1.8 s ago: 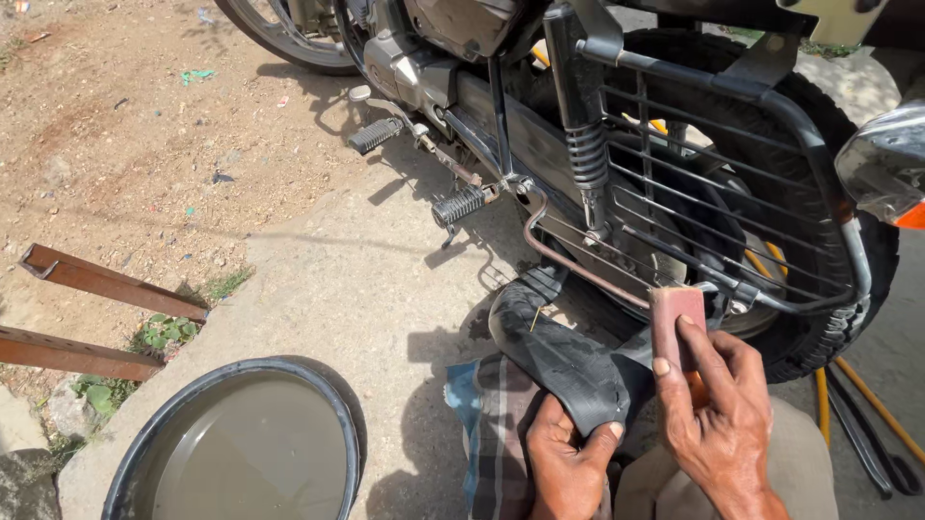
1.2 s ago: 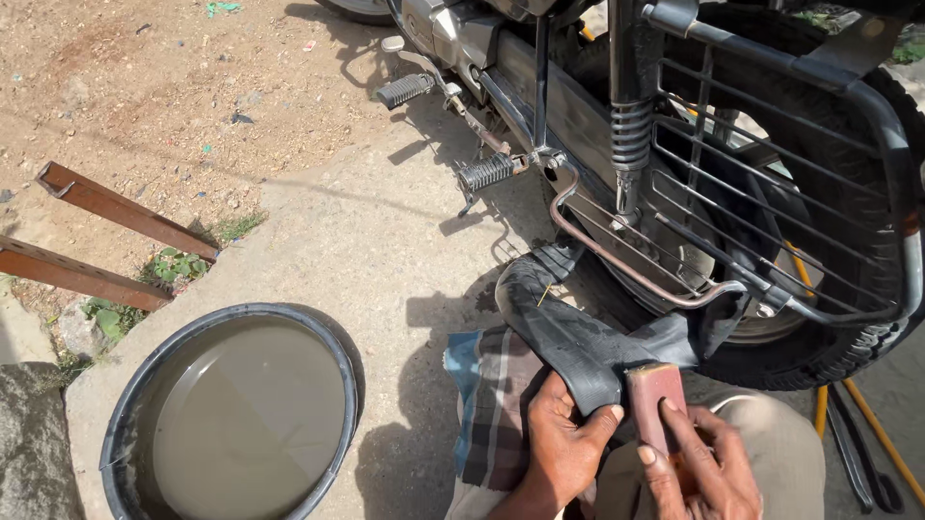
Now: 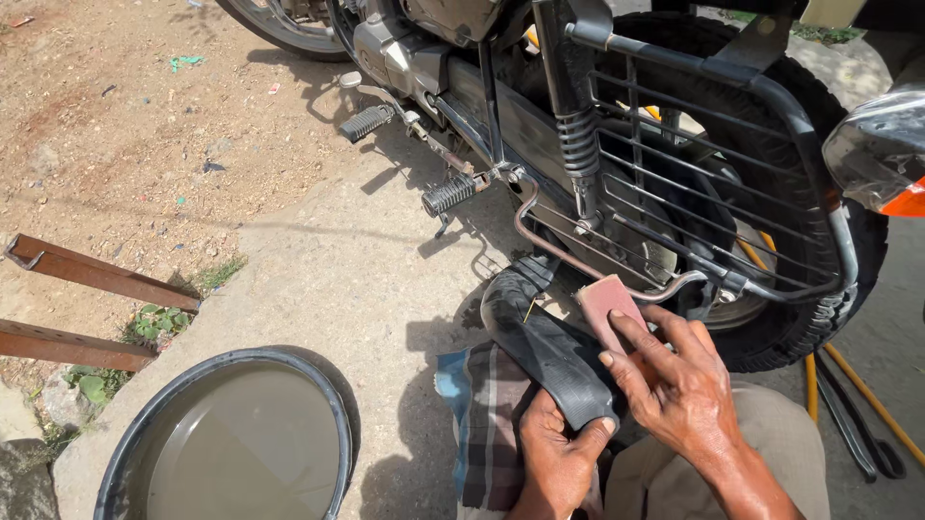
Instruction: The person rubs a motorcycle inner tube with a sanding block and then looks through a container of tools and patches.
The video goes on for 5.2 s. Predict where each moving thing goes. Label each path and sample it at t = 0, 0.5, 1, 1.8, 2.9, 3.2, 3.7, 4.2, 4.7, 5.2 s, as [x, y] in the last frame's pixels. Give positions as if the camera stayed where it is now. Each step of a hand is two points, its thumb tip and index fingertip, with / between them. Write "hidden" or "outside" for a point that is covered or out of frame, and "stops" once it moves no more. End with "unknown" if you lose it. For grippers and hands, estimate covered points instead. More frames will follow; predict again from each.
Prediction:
pink sanding block: [614, 318] [637, 286] [677, 292] [627, 382] [619, 406] [648, 384] [624, 422] [641, 436] [637, 421] [631, 381]
black rubber inner tube: [559, 365] [565, 369] [573, 388] [539, 406] [549, 380] [550, 376] [552, 361] [564, 373] [562, 374] [556, 369]
left hand: [610, 418]/[597, 387] [606, 422]/[590, 381] [597, 437]/[571, 378] [568, 454]/[543, 402] [592, 438]/[597, 424] [588, 432]/[587, 415] [595, 435]/[597, 413] [604, 436]/[611, 425] [599, 427]/[607, 429] [601, 434]/[611, 428]
right hand: [621, 370]/[633, 326] [631, 337]/[649, 297] [659, 329]/[681, 288] [648, 403]/[651, 370] [607, 439]/[616, 393] [632, 414]/[650, 374] [632, 431]/[652, 391] [635, 437]/[651, 398] [613, 444]/[632, 400] [615, 425]/[635, 383]

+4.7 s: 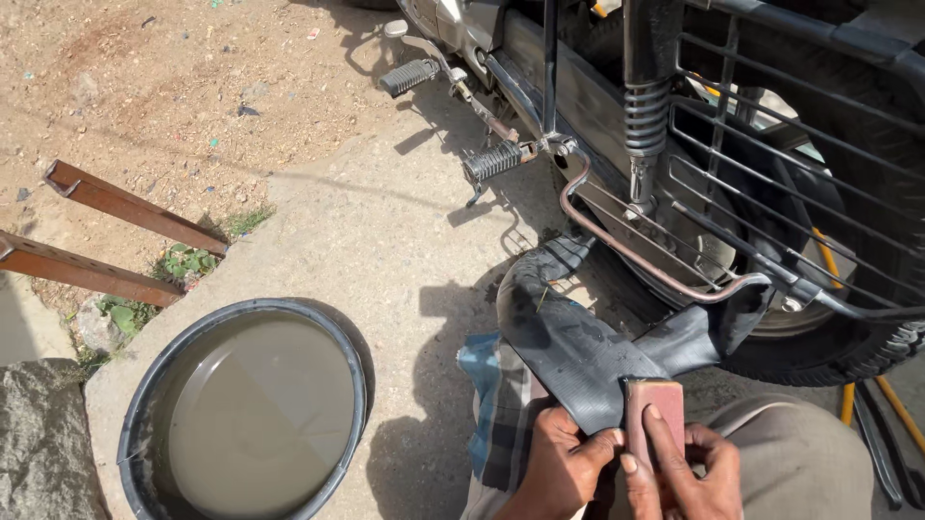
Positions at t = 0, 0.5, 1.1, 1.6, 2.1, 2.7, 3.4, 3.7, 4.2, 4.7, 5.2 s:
pink sanding block: [656, 426] [654, 384] [696, 378] [677, 428] [663, 455] [640, 356] [679, 414] [671, 351] [695, 398] [680, 401] [651, 434]
black rubber inner tube: [581, 368] [575, 363] [583, 385] [583, 381] [587, 369] [574, 375] [582, 364] [576, 392] [589, 389] [584, 360] [585, 367]
left hand: [614, 427]/[623, 429] [615, 434]/[627, 430] [621, 447]/[627, 425] [619, 447]/[631, 435] [626, 446]/[633, 429] [620, 450]/[628, 430] [623, 446]/[631, 424] [616, 455]/[625, 420] [620, 452]/[629, 430] [633, 445]/[636, 440] [628, 442]/[640, 432]
right hand: [627, 446]/[653, 404] [631, 427]/[659, 386] [654, 419]/[687, 381] [660, 442]/[691, 402] [647, 467]/[678, 424] [644, 415]/[659, 373] [675, 440]/[693, 395] [657, 409]/[670, 367] [671, 433]/[686, 390] [671, 428]/[689, 388] [647, 439]/[664, 392]

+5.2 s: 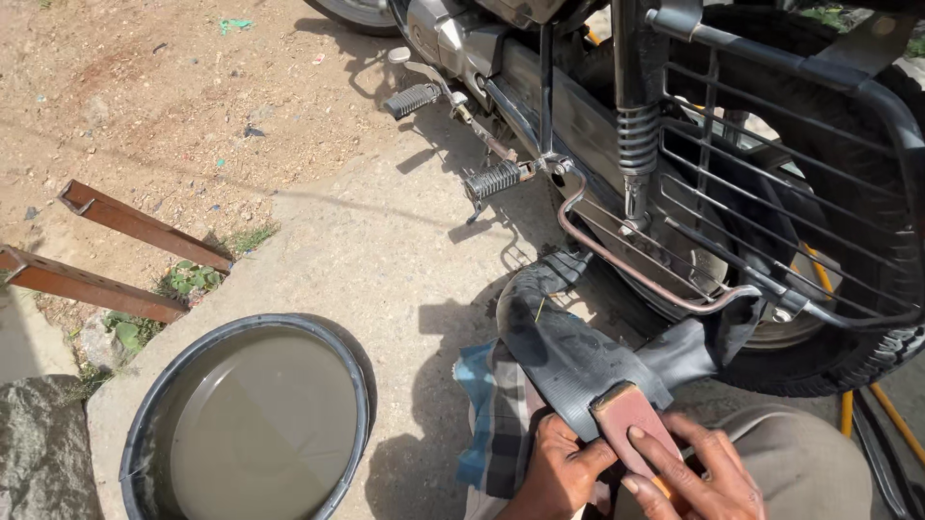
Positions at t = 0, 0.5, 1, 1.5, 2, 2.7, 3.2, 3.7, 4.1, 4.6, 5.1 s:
pink sanding block: [636, 430] [629, 384] [665, 323] [697, 345] [633, 397] [659, 359] [681, 368] [679, 369] [697, 330] [645, 387] [725, 367]
black rubber inner tube: [574, 368] [562, 364] [577, 382] [571, 371] [562, 362] [569, 391] [575, 393] [574, 375] [581, 399] [571, 373] [591, 384]
left hand: [615, 440]/[626, 431] [611, 443]/[622, 425] [608, 450]/[616, 419] [583, 436]/[585, 393] [605, 436]/[613, 415] [607, 446]/[613, 416] [606, 449]/[613, 425] [608, 439]/[614, 418] [615, 459]/[619, 426] [617, 446]/[624, 435] [616, 448]/[622, 420]
right hand: [632, 436]/[648, 390] [625, 412]/[638, 370] [649, 379]/[672, 341] [682, 384]/[717, 341] [621, 435]/[631, 389] [635, 410]/[652, 372] [650, 418]/[666, 376] [650, 410]/[671, 369] [668, 367]/[694, 329] [657, 410]/[678, 369] [697, 406]/[730, 370]

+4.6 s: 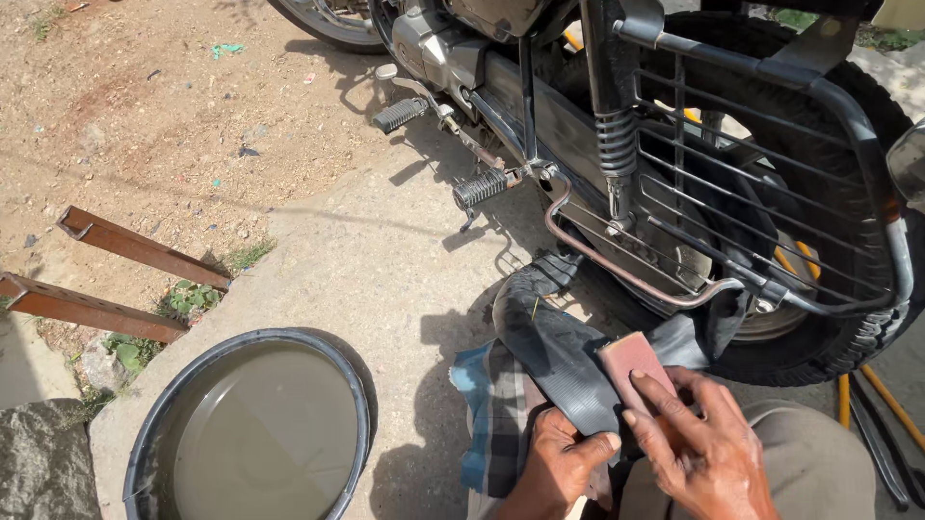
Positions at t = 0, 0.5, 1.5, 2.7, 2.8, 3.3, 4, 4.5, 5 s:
pink sanding block: [637, 377] [714, 353] [652, 395] [669, 398] [661, 395] [623, 340] [668, 387] [645, 393] [639, 364]
black rubber inner tube: [567, 368] [585, 377] [575, 366] [580, 355] [579, 368] [563, 362] [578, 368] [573, 362] [570, 357]
right hand: [650, 399]/[668, 357] [689, 393]/[719, 355] [636, 422]/[653, 383] [656, 422]/[681, 386] [642, 416]/[661, 377] [625, 382]/[637, 342] [654, 421]/[672, 373] [637, 410]/[652, 366] [635, 409]/[647, 366]

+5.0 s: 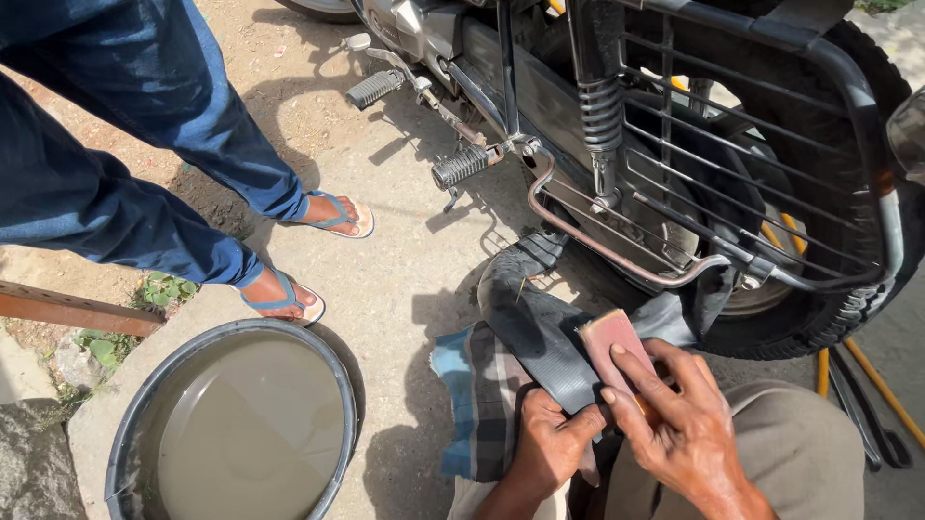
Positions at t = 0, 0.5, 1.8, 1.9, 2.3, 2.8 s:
pink sanding block: [619, 355] [620, 322] [648, 337] [679, 341] [686, 320] [692, 351]
black rubber inner tube: [551, 348] [549, 357] [560, 351] [564, 363] [566, 361] [577, 365]
right hand: [614, 399]/[627, 357] [607, 367]/[623, 328] [629, 369]/[646, 333] [650, 376]/[673, 339] [653, 358]/[680, 320] [663, 383]/[687, 340]

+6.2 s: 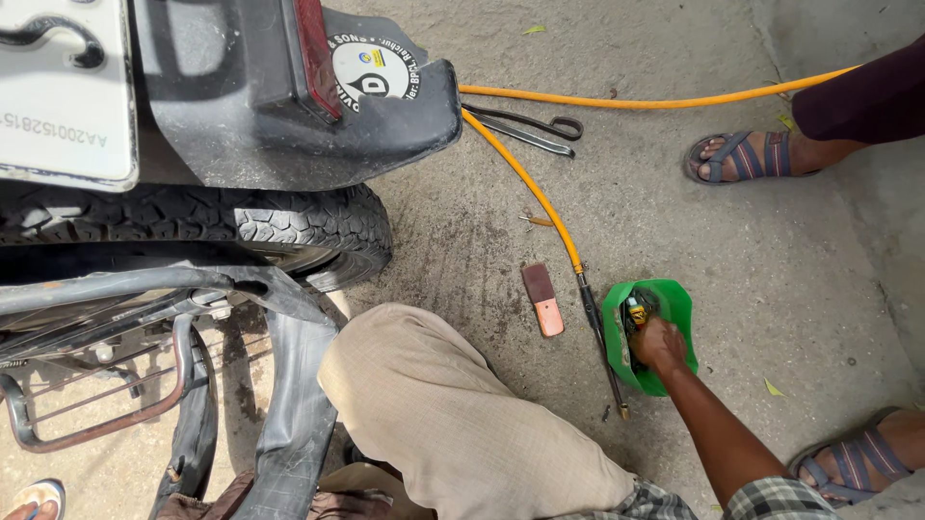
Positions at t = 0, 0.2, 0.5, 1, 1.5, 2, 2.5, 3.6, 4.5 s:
yellow glue tube with white cap: [636, 313] [666, 324] [481, 397] [411, 439] [365, 466] [365, 509] [366, 508] outside [372, 519]
green plastic tool container: [649, 337] [649, 337] [649, 337] [640, 325] [608, 363] outside outside outside outside
right hand: [636, 337]/[649, 328] [657, 324]/[665, 314] [603, 334]/[583, 287] [670, 338]/[676, 332] [679, 307]/[666, 270] [503, 507]/[456, 479] outside outside outside

